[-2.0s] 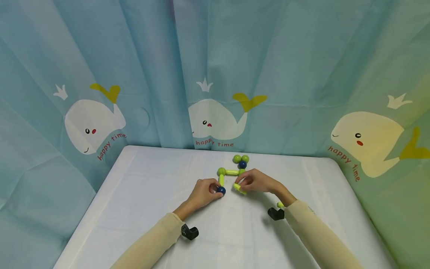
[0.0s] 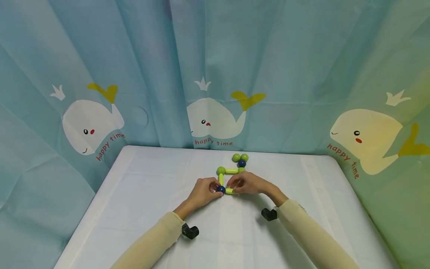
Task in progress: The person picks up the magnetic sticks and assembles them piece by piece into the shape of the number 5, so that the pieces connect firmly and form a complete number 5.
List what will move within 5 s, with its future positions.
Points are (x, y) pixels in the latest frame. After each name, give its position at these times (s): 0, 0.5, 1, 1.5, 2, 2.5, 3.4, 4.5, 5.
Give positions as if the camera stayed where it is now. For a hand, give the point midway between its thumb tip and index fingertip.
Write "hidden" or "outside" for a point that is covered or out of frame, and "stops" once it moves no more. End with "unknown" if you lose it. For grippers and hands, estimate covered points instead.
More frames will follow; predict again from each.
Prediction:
green magnetic ball: (244, 158) (244, 158) (244, 158) (244, 158) (244, 158) (244, 157) (248, 158) (261, 170) (256, 176)
right hand: (240, 189) (255, 181) (260, 169) (255, 156) (253, 154) (253, 156) (256, 157) (270, 171) (266, 177)

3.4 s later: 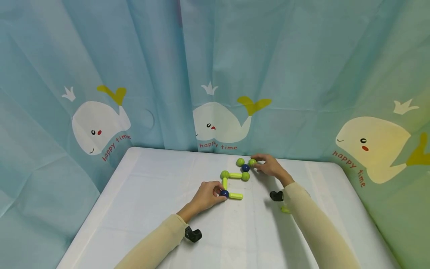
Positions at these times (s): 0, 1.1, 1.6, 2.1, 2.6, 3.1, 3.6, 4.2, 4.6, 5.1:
green magnetic ball: (253, 163) (266, 175) (261, 181) (252, 191) (249, 197) stops
right hand: (261, 162) (275, 177) (270, 183) (260, 192) (258, 197) (256, 198) (256, 198) (256, 198) (256, 198) (262, 197)

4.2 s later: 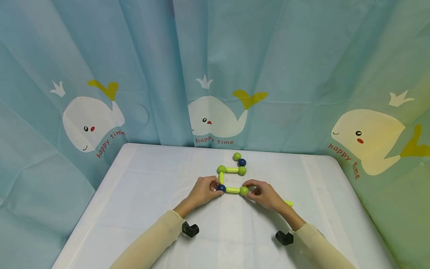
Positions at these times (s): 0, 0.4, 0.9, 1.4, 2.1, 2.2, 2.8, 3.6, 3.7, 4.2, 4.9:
lime green magnetic stick: (289, 203) (289, 203) (289, 203) (289, 203) (289, 203) (289, 203) (284, 203) (278, 205) (276, 206) (265, 210) (247, 205)
right hand: (252, 192) (252, 192) (259, 191) (278, 195) (289, 202) (289, 202) (289, 204) (284, 202) (282, 203) (271, 206) (254, 202)

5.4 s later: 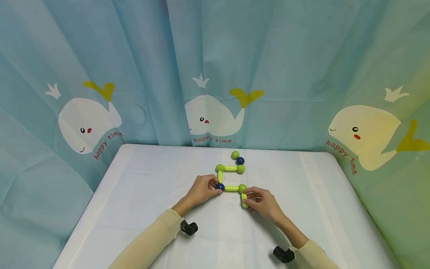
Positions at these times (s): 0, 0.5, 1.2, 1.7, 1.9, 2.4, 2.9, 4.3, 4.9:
right hand: (251, 198) (251, 199) (250, 200) (255, 200) (259, 196) (261, 183) (255, 161) (243, 152) (243, 153)

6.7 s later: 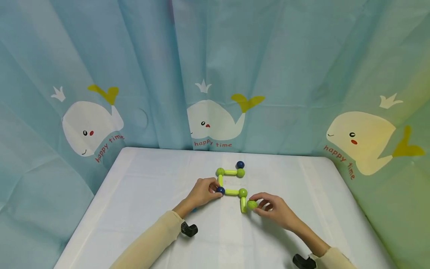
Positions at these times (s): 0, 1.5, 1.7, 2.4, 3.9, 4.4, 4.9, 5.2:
green magnetic ball: (252, 205) (248, 219) (248, 220) (247, 220) (247, 220) (245, 216) stops
left hand: (230, 192) (231, 186) (237, 186) (252, 201) (254, 207) (255, 207) (253, 203) (241, 195)
right hand: (260, 205) (256, 219) (256, 220) (256, 220) (256, 222) (255, 218) stops

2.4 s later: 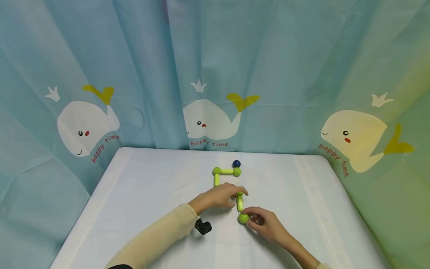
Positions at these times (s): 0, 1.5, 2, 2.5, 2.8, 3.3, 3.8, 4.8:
left hand: (248, 199) (250, 206) (251, 205) (249, 202) (238, 193) (209, 189) (200, 204) (198, 209)

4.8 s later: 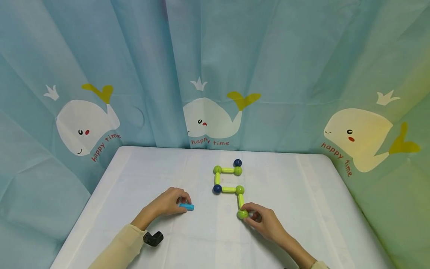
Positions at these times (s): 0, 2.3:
light blue magnetic stick: (187, 206) (230, 214)
left hand: (198, 208) (240, 215)

